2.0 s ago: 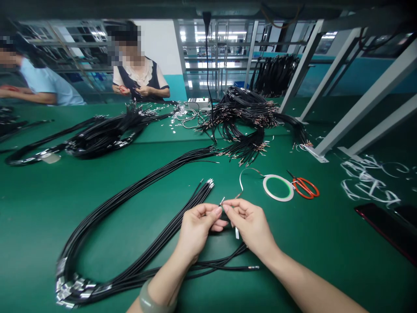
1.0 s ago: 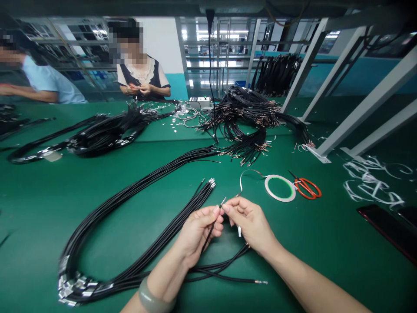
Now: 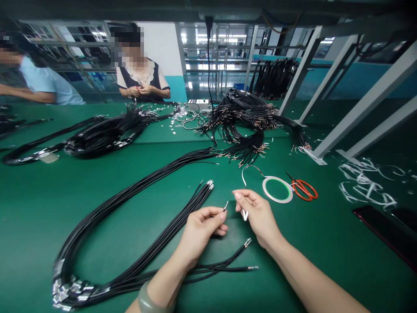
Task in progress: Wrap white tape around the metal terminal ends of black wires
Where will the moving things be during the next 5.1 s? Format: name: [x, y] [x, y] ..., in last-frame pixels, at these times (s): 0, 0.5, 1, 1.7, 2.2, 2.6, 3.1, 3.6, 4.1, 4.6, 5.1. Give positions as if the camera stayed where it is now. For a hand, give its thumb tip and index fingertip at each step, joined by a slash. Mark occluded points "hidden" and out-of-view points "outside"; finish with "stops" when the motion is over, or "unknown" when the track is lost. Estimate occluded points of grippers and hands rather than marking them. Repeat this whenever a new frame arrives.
black wire with metal terminal: [224, 210] [225, 211] [225, 211] [227, 214] [228, 215] [228, 214] [229, 214] [227, 216] [253, 303] hidden hidden
left hand: [228, 214]/[227, 215] [226, 216]/[226, 215] [230, 216]/[226, 217] [231, 217]/[228, 217] [230, 217]/[229, 220] [230, 216]/[232, 217] [230, 217]/[232, 216] [227, 213]/[232, 221] [263, 298]/[271, 292] [159, 248]/[157, 235] [183, 230]/[182, 228]
right hand: [237, 194]/[233, 195] [233, 199]/[232, 192] [230, 209]/[228, 194] [237, 196]/[235, 189] [247, 187]/[243, 185] [241, 191]/[237, 189] [239, 192]/[235, 190] [238, 192]/[234, 190] [234, 194]/[231, 192] [231, 199]/[227, 196] [231, 201]/[228, 198]

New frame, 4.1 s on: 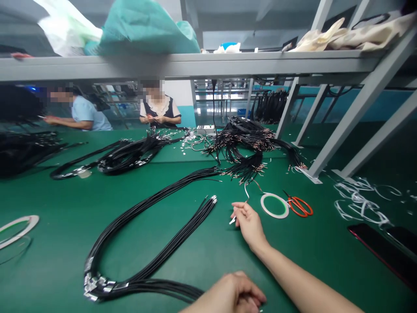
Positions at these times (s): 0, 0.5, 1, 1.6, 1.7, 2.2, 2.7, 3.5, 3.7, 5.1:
black wire with metal terminal: hidden hidden hidden hidden [203, 220] [212, 226] [213, 229] [217, 229] [216, 230] [204, 230]
left hand: [259, 302]/[268, 299] [170, 251]/[168, 242] [191, 237]/[190, 236] [191, 235]/[198, 230] [194, 234]/[199, 230] [209, 232]/[212, 233] [207, 233]/[210, 242] [215, 230]/[217, 242] [215, 231]/[216, 242] [215, 228]/[208, 223]
right hand: [235, 206]/[233, 205] [232, 210]/[230, 209] [232, 212]/[230, 211] [232, 212]/[231, 210] [232, 212]/[231, 210] [233, 211]/[231, 209] [231, 214]/[230, 211] [222, 220]/[225, 212] [219, 227]/[223, 213] [217, 234]/[211, 222]

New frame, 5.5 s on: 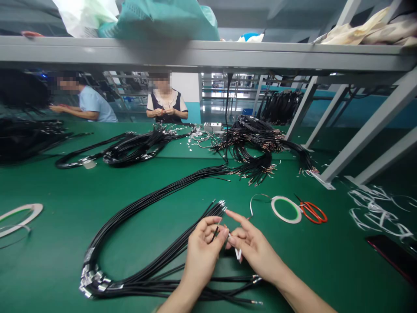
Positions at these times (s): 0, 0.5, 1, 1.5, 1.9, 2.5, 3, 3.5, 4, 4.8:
black wire with metal terminal: [216, 232] [216, 232] [223, 236] [215, 233] [215, 233] [220, 240] [220, 240] [218, 233] [216, 231] [213, 231]
small white tape scrap: hidden hidden hidden hidden hidden [232, 228] [272, 209] [295, 210] [329, 212] [329, 212]
left hand: [229, 229]/[222, 222] [227, 229]/[226, 230] [229, 232]/[227, 232] [227, 229]/[227, 225] [229, 230]/[230, 228] [229, 234]/[230, 234] [228, 235]/[229, 241] [231, 234]/[230, 236] [228, 232]/[229, 229] [225, 228]/[224, 226]
right hand: [231, 236]/[227, 212] [231, 233]/[227, 215] [252, 218]/[247, 218] [244, 221]/[240, 226] [234, 231]/[232, 235] [236, 227]/[233, 232] [279, 204]/[275, 198] unknown

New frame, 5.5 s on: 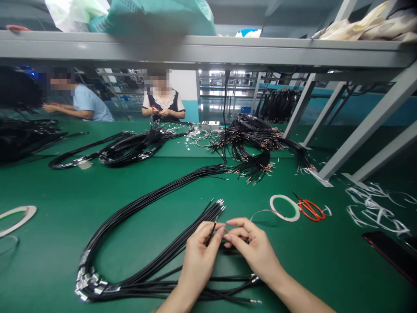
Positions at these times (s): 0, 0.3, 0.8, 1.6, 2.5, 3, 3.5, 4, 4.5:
black wire with metal terminal: [212, 232] [213, 233] [213, 235] [212, 233] [227, 235] [229, 231] stops
left hand: [223, 231]/[228, 227] [223, 232]/[230, 227] [223, 233]/[228, 231] [224, 232]/[225, 222] [230, 233]/[231, 242] [229, 236]/[226, 224] [229, 239]/[229, 229] [231, 240]/[236, 231] [232, 235]/[231, 229]
right hand: [229, 233]/[227, 225] [230, 228]/[225, 228] [233, 223]/[232, 228] [230, 230]/[228, 232] [232, 226]/[233, 216] [237, 230]/[234, 233] [234, 232]/[235, 241] stops

